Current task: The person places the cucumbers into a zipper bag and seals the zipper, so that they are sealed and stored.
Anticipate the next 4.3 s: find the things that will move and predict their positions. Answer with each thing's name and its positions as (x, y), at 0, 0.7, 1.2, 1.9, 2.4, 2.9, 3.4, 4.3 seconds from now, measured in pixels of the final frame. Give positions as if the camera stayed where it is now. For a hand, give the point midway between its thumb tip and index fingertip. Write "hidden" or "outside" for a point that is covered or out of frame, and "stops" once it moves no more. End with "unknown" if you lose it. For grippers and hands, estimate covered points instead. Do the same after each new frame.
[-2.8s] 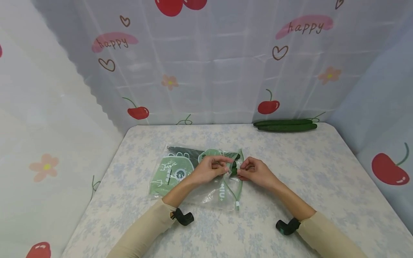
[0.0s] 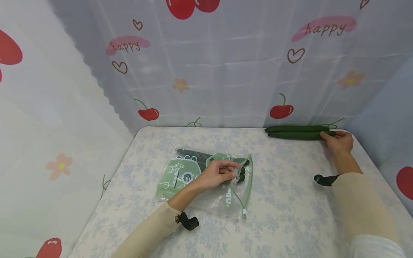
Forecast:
long green cucumber: (300, 135) (303, 141) (302, 149) (302, 170) (298, 188) (277, 192) (253, 190) (221, 186)
right hand: (331, 131) (337, 141) (337, 157) (347, 178) (346, 194) (317, 195) (292, 191) (259, 185)

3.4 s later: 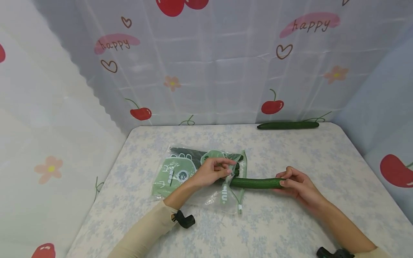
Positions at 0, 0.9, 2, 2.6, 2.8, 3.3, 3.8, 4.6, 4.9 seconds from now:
long green cucumber: (248, 183) (217, 181) (210, 183) (206, 182) stops
right hand: (285, 183) (253, 179) (243, 180) (240, 180) (241, 181) (264, 169) (295, 144) (317, 126) (323, 127)

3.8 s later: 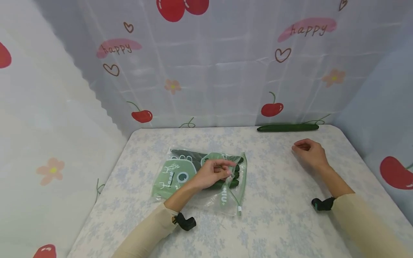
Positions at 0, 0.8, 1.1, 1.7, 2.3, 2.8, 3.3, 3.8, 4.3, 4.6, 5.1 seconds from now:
long green cucumber: (288, 128) (288, 128) (289, 129) (289, 133) (290, 134) (297, 142) (299, 153) (292, 168) (280, 180) (268, 185) (245, 188)
right hand: (295, 146) (316, 128) (322, 130) (318, 138) (314, 141) (329, 150) (336, 160) (331, 172) (318, 181) (308, 184) (283, 185)

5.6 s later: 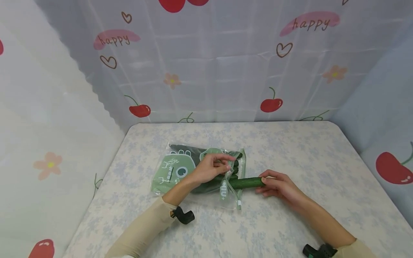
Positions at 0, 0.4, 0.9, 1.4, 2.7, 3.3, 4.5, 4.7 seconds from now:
long green cucumber: (225, 185) (220, 185) (212, 187) (208, 186) (204, 189) stops
left hand: (234, 164) (235, 164) (235, 163) (235, 162) (236, 164) (236, 164) (233, 204) (232, 212)
right hand: (262, 180) (257, 180) (249, 183) (246, 176) (239, 188) (250, 184) (251, 207) (245, 216)

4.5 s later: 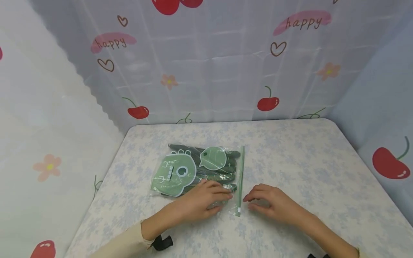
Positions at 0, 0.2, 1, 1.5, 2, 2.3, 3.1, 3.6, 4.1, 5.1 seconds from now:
left hand: (230, 202) (230, 210) (230, 212) (230, 211) (229, 205) (229, 205) (232, 204) stops
right hand: (248, 204) (242, 214) (241, 211) (241, 208) (239, 205) (239, 206) (241, 200) (245, 192) (247, 183) unknown

